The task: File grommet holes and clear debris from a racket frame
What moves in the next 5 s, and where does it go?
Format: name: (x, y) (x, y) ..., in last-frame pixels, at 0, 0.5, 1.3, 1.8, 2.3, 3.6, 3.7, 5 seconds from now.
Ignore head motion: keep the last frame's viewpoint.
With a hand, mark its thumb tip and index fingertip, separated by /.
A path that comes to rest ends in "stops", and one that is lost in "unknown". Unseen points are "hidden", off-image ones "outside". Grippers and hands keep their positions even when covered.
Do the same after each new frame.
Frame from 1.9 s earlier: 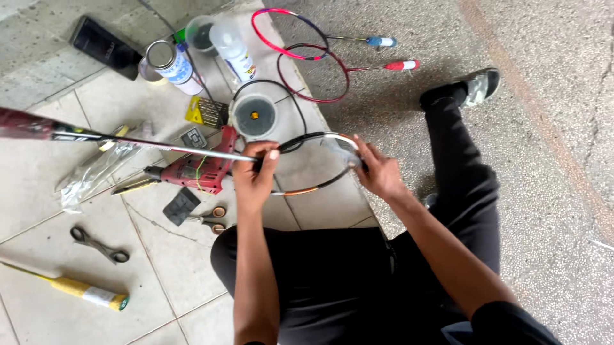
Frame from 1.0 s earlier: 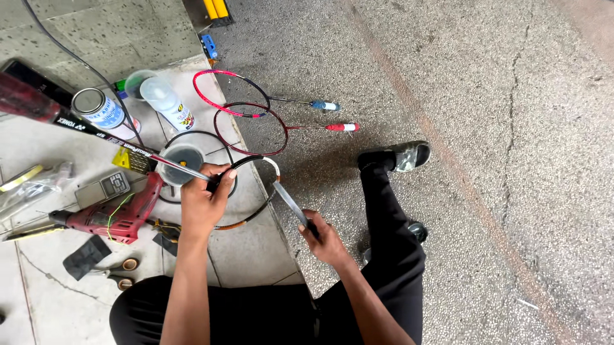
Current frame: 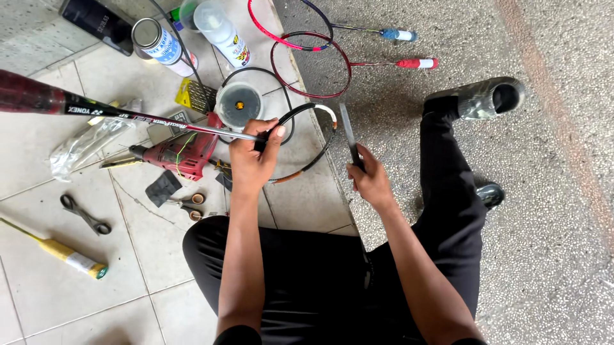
black, white and orange badminton racket: (257, 139) (266, 139) (264, 135) (263, 134) (259, 137) (248, 135) (248, 134) (233, 103)
flat metal file with dark handle: (350, 139) (355, 146) (351, 149) (352, 144) (358, 150) (344, 167) (344, 167) (351, 177)
left hand: (279, 127)/(276, 125) (287, 128)/(284, 125) (285, 126)/(283, 124) (286, 125)/(282, 124) (280, 125)/(279, 125) (266, 123)/(266, 123) (267, 123)/(266, 123) (251, 93)/(239, 107)
right hand: (350, 166)/(354, 145) (351, 171)/(359, 151) (347, 172)/(354, 156) (350, 172)/(357, 154) (360, 180)/(358, 165) (342, 182)/(350, 189) (343, 181)/(351, 189) (372, 197)/(360, 182)

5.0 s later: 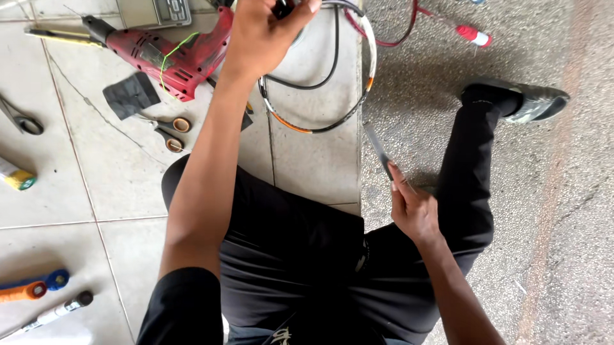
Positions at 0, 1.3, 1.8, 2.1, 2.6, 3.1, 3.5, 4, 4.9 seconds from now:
black, white and orange badminton racket: (281, 8) (273, 20) (303, 31) (292, 31) (306, 30) (334, 51) (342, 50) (343, 33) (294, 14)
flat metal file with dark handle: (382, 155) (376, 136) (353, 119) (372, 154) (370, 137) (354, 119) (361, 138) (377, 150) (385, 159)
left hand: (313, 2)/(288, 17) (299, 13)/(256, 21) (331, 22)/(302, 39) (320, 21)/(280, 33) (333, 22)/(301, 38) (363, 42)/(358, 39) (370, 43)/(360, 44) (371, 25)/(357, 28) (324, 14)/(314, 20)
right hand: (397, 185)/(392, 166) (396, 155)/(386, 140) (373, 141)/(363, 126) (387, 171)/(378, 158) (383, 161)/(379, 143) (365, 137)/(357, 120) (374, 158)/(368, 141) (391, 170)/(382, 155) (404, 174)/(393, 162)

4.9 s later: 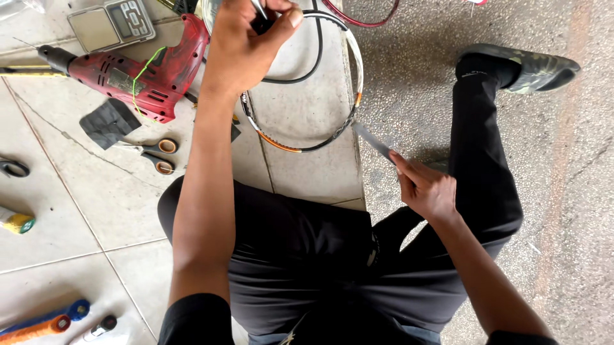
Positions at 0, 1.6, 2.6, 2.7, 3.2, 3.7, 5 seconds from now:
black, white and orange badminton racket: (262, 17) (315, 27) (364, 66) (373, 68) (384, 59) (240, 7) (285, 21)
flat metal file with dark handle: (383, 150) (345, 115) (389, 141) (388, 144) (366, 117) (377, 138) (371, 121)
left hand: (295, 12)/(285, 21) (343, 23)/(333, 17) (390, 61)/(381, 62) (398, 64)/(386, 64) (409, 48)/(396, 50) outside/(234, 15) (319, 8)/(296, 31)
right hand: (404, 163)/(392, 154) (369, 138)/(358, 123) (396, 165)/(396, 149) (396, 170)/(395, 153) (372, 130)/(366, 113) (394, 155)/(387, 143) (381, 146)/(377, 130)

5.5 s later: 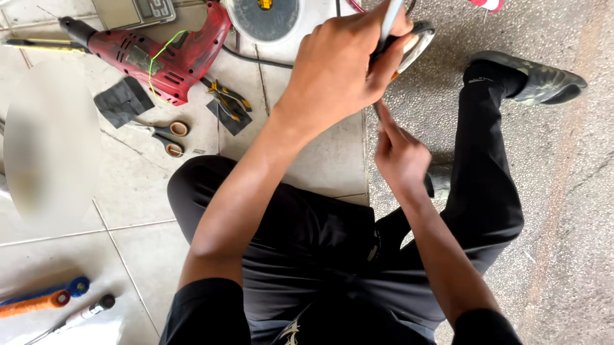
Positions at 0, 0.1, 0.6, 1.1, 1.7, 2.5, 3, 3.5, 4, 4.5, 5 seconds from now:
black, white and orange badminton racket: (380, 46) (381, 43) (411, 50) (427, 46) (414, 43) (401, 42) (380, 30) (349, 12) (357, 22) (360, 27) (394, 52)
flat metal file with dark handle: (377, 108) (386, 126) (381, 126) (380, 131) (382, 131) (386, 131) (384, 124) (380, 115) (379, 103) (375, 101) (376, 120)
left hand: (406, 38)/(394, 35) (405, 38)/(395, 35) (429, 48)/(421, 35) (437, 52)/(431, 32) (430, 45)/(421, 34) (423, 44)/(407, 41) (410, 33)/(394, 31) (385, 14)/(372, 8) (390, 22)/(374, 19) (393, 22)/(378, 21) (421, 54)/(407, 48)
right hand: (384, 126)/(382, 106) (392, 149)/(391, 129) (389, 128)/(385, 123) (386, 130)/(385, 142) (393, 119)/(390, 134) (399, 147)/(394, 133) (397, 140)/(391, 126) (400, 129)/(390, 116) (406, 117)/(390, 108) (403, 116)/(387, 105) (384, 143)/(383, 125)

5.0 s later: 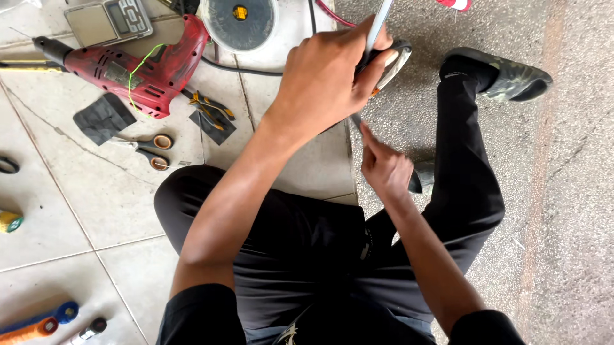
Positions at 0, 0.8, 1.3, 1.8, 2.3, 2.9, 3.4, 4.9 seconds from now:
black, white and orange badminton racket: (366, 56) (404, 76) (399, 70) (368, 51) (386, 54) (389, 53) (209, 30) (214, 33)
flat metal file with dark handle: (358, 122) (359, 147) (366, 143) (356, 113) (360, 119) (366, 127) (345, 149) (335, 149)
left hand: (391, 56)/(377, 51) (415, 79)/(408, 65) (411, 73)/(404, 63) (388, 51)/(373, 50) (399, 58)/(390, 55) (400, 53)/(392, 43) (232, 12)/(234, 20) (231, 9)/(224, 33)
right hand: (368, 143)/(365, 126) (366, 151)/(360, 141) (370, 155)/(367, 141) (362, 133)/(361, 115) (360, 129)/(357, 134) (365, 140)/(372, 122) (351, 167)/(350, 159) (329, 136)/(329, 105)

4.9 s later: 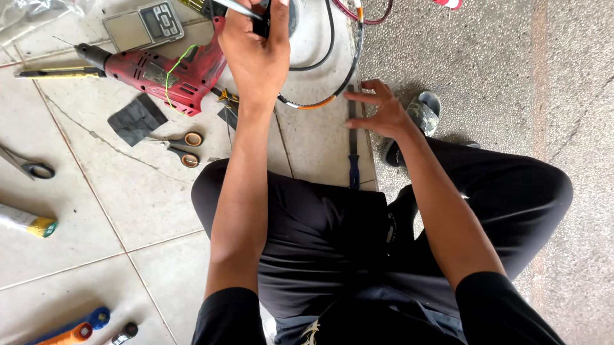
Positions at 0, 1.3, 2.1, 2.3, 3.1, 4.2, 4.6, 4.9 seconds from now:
black, white and orange badminton racket: (261, 19) (336, 161) (349, 169) (348, 171) (344, 183) stops
left hand: outside/(270, 19) (351, 184)/(354, 190) (481, 59)/(473, 59) (472, 58)/(469, 62) (448, 57)/(436, 53) (443, 58)/(449, 51) (451, 56)/(447, 54) (444, 54)/(443, 53)
right hand: (348, 125)/(346, 95) (468, 74)/(452, 58) (478, 95)/(468, 87) (479, 96)/(468, 87) (470, 99)/(457, 87) (470, 99)/(458, 88) (472, 96)/(458, 84) (472, 95)/(459, 80)

